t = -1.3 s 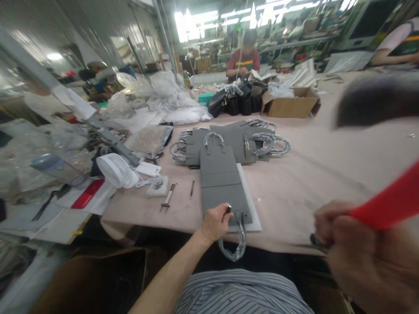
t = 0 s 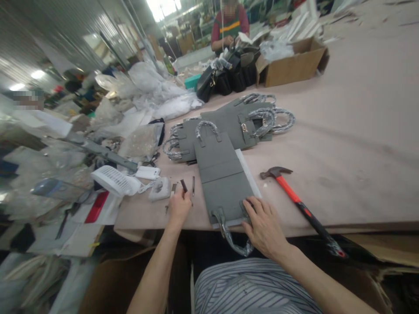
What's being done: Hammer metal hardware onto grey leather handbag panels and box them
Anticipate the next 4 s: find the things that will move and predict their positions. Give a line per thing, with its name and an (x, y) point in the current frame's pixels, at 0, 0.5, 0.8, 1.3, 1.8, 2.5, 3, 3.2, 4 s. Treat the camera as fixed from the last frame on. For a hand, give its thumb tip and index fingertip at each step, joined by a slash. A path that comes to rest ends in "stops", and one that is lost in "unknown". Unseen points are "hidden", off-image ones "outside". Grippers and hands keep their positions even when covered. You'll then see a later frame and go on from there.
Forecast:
red-handled claw hammer: (291, 194) (291, 194) (291, 194) (291, 194) (291, 194) (291, 194) (289, 196) (289, 201) (258, 220)
thin round metal punch: (194, 185) (194, 185) (189, 179) (218, 199) (221, 200) (228, 203) (232, 203) (231, 203) (230, 207)
right hand: (247, 219)/(243, 202) (245, 216)/(243, 201) (245, 218)/(243, 201) (245, 219)/(243, 202) (245, 219)/(243, 202) (246, 219)/(244, 202) (290, 203)/(293, 204) (281, 200)/(283, 204) (274, 215)/(283, 226)

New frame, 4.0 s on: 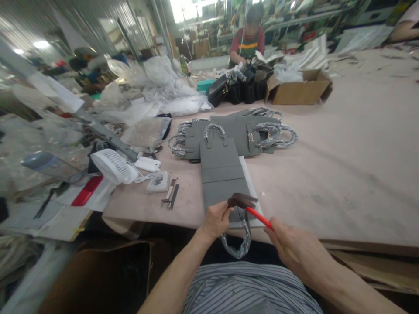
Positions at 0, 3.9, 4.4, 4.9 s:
red-handled claw hammer: (263, 221) hidden (292, 206) (292, 206)
thin round metal punch: (230, 208) hidden (195, 187) (195, 187)
left hand: (232, 207)/(236, 208) outside unknown
right hand: (279, 217)/(285, 229) (115, 272)/(122, 259) (202, 226)/(195, 222) (246, 202)/(251, 191)

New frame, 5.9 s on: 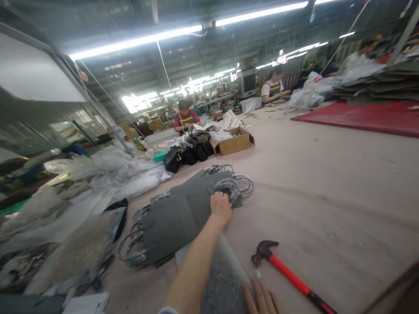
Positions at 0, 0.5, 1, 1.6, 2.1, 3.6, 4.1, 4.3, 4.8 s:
grey leather handbag panel: (187, 216) (180, 220) (213, 266) (206, 273) (205, 276) (199, 271) (202, 280) (205, 272) (207, 269)
left hand: (229, 205)/(228, 200) (204, 186)/(205, 186) outside outside outside unknown

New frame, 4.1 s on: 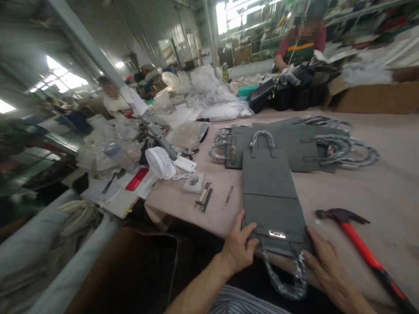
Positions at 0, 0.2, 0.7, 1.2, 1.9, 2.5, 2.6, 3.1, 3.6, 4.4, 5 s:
grey leather handbag panel: (270, 194) (269, 193) (270, 194) (268, 194) (268, 194) (267, 193) (268, 194) (269, 193) (275, 198) (286, 209) (281, 206)
two-pronged steel punch: (202, 196) (202, 196) (205, 191) (199, 206) (228, 217) (230, 225) (232, 226) (230, 220) (238, 230) (240, 222) (235, 224)
left hand: (255, 242)/(256, 222) (255, 242)/(256, 224) (204, 198)/(201, 200) (208, 199)/(203, 200) (242, 222)/(240, 218) (243, 226)/(242, 223) (244, 227)/(244, 223) (243, 222)/(243, 220) (253, 234)/(252, 233) (254, 229)/(252, 228) (252, 235)/(249, 233)

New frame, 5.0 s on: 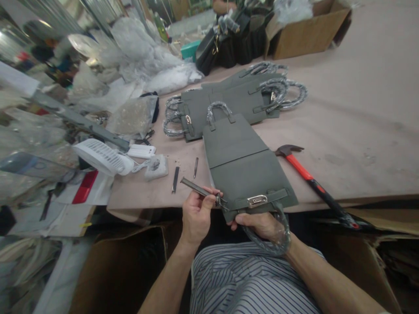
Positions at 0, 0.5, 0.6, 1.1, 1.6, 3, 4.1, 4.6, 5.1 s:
grey leather handbag panel: (239, 158) (236, 164) (235, 163) (233, 162) (231, 164) (219, 149) (219, 149) (221, 150) (223, 150)
two-pronged steel punch: (200, 189) (200, 187) (199, 189) (192, 197) (191, 196) (199, 167) (196, 166) (203, 173) (211, 180)
left hand: (213, 193)/(212, 193) (213, 190)/(213, 191) (212, 192)/(212, 192) (205, 200)/(205, 198) (205, 199)/(206, 198) (208, 171)/(209, 170) (205, 170)/(206, 170) (211, 177)/(212, 176) (217, 184)/(218, 181)
right hand: (236, 217)/(230, 221) (231, 218)/(230, 222) (231, 219)/(229, 222) (229, 220)/(227, 225) (229, 223)/(226, 225) (216, 187)/(217, 190) (216, 188)/(217, 199) unknown

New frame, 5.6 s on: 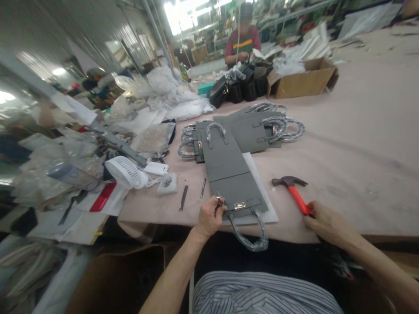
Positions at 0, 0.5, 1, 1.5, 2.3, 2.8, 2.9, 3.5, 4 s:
red-handled claw hammer: (302, 205) (301, 177) (250, 202) (291, 191) (294, 196) stops
two-pronged steel punch: (219, 201) (220, 200) (220, 201) (220, 203) (199, 195) (233, 187) (232, 186) (224, 184) (226, 186)
left hand: (223, 206)/(225, 203) (221, 206)/(225, 203) (221, 206)/(225, 205) (222, 207)/(224, 204) (212, 197)/(212, 197) (245, 189)/(245, 190) (244, 189)/(244, 189) (236, 186)/(237, 188) (237, 189)/(238, 190)
right hand: (305, 215)/(308, 216) (281, 189)/(281, 200) (261, 199)/(271, 210) (290, 195)/(293, 205) (263, 206)/(262, 199) (262, 203)/(264, 201) (259, 201)/(263, 199) (248, 204)/(250, 207) (247, 203)/(246, 201)

